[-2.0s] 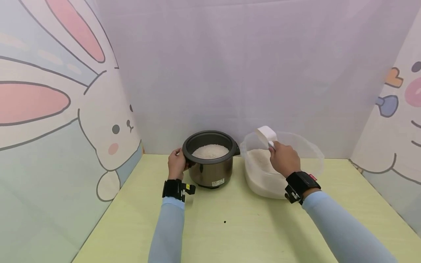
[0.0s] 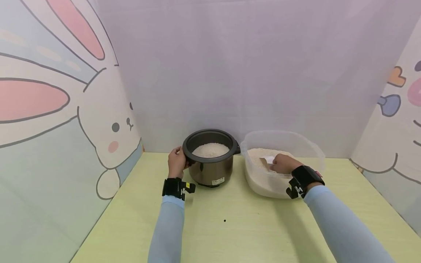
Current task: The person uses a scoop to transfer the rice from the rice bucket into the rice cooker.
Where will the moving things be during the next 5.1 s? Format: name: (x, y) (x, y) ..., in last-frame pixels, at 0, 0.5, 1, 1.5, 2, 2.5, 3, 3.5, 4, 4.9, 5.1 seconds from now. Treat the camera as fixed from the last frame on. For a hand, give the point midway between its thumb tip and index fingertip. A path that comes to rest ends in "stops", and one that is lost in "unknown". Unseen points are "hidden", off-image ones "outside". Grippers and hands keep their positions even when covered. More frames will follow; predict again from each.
white plastic rice scoop: (268, 162) (266, 162) (263, 161) (262, 158) (262, 153) (267, 145) (267, 136) (252, 127) (237, 127) (232, 129) (231, 130)
right hand: (276, 167) (274, 168) (271, 166) (271, 161) (273, 155) (279, 149) (278, 141) (261, 134) (245, 135) (238, 138) (238, 139)

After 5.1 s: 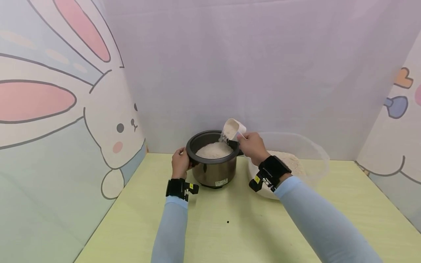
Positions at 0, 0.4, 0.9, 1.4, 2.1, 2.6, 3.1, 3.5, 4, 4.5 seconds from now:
white plastic rice scoop: (235, 131) (231, 132) (227, 132) (224, 131) (221, 129) (220, 131) (222, 134) (242, 130) (271, 135) (280, 147)
right hand: (241, 141) (237, 141) (233, 142) (231, 143) (229, 143) (230, 145) (233, 145) (252, 141) (280, 149) (287, 160)

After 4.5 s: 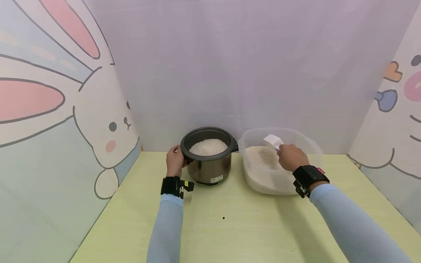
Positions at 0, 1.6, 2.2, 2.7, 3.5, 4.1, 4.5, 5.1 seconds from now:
white plastic rice scoop: (274, 142) (266, 161) (265, 161) (264, 162) (263, 161) (262, 158) (261, 154) (263, 147)
right hand: (281, 155) (277, 166) (276, 167) (274, 168) (270, 164) (273, 160) (275, 156) (278, 151)

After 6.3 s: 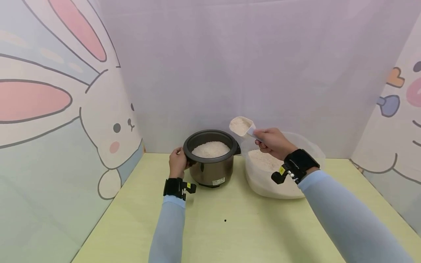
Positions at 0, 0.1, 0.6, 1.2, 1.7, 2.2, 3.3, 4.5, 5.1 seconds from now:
white plastic rice scoop: (243, 127) (241, 127) (238, 129) (233, 130) (225, 134) (220, 134) (213, 137) (238, 129) (272, 134)
right hand: (256, 134) (253, 134) (247, 138) (240, 140) (233, 143) (227, 144) (222, 149) (248, 141) (279, 147)

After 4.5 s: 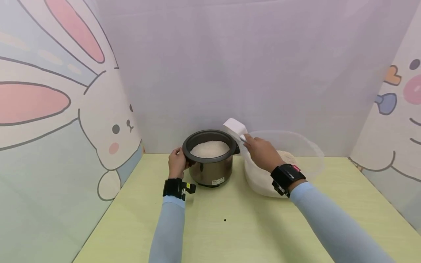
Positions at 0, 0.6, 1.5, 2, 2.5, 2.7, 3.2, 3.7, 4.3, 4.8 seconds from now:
white plastic rice scoop: (236, 129) (271, 134) (284, 156) (279, 161) (273, 163) (270, 163) (267, 164) (265, 165) (263, 164) (263, 161)
right hand: (247, 141) (278, 146) (292, 165) (287, 165) unknown

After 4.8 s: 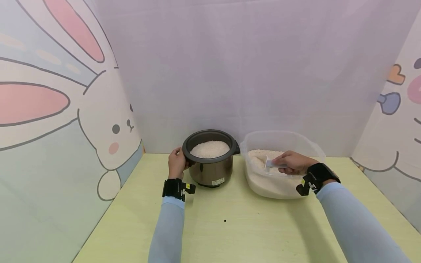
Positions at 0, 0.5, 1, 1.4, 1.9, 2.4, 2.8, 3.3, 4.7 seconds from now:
white plastic rice scoop: (263, 161) (261, 153) (265, 146) (271, 141) (269, 131) (246, 123) (233, 124) (232, 127) (221, 129)
right hand: (275, 163) (277, 156) (281, 151) (285, 146) (279, 136) (256, 130) (245, 135) (241, 139) (228, 140)

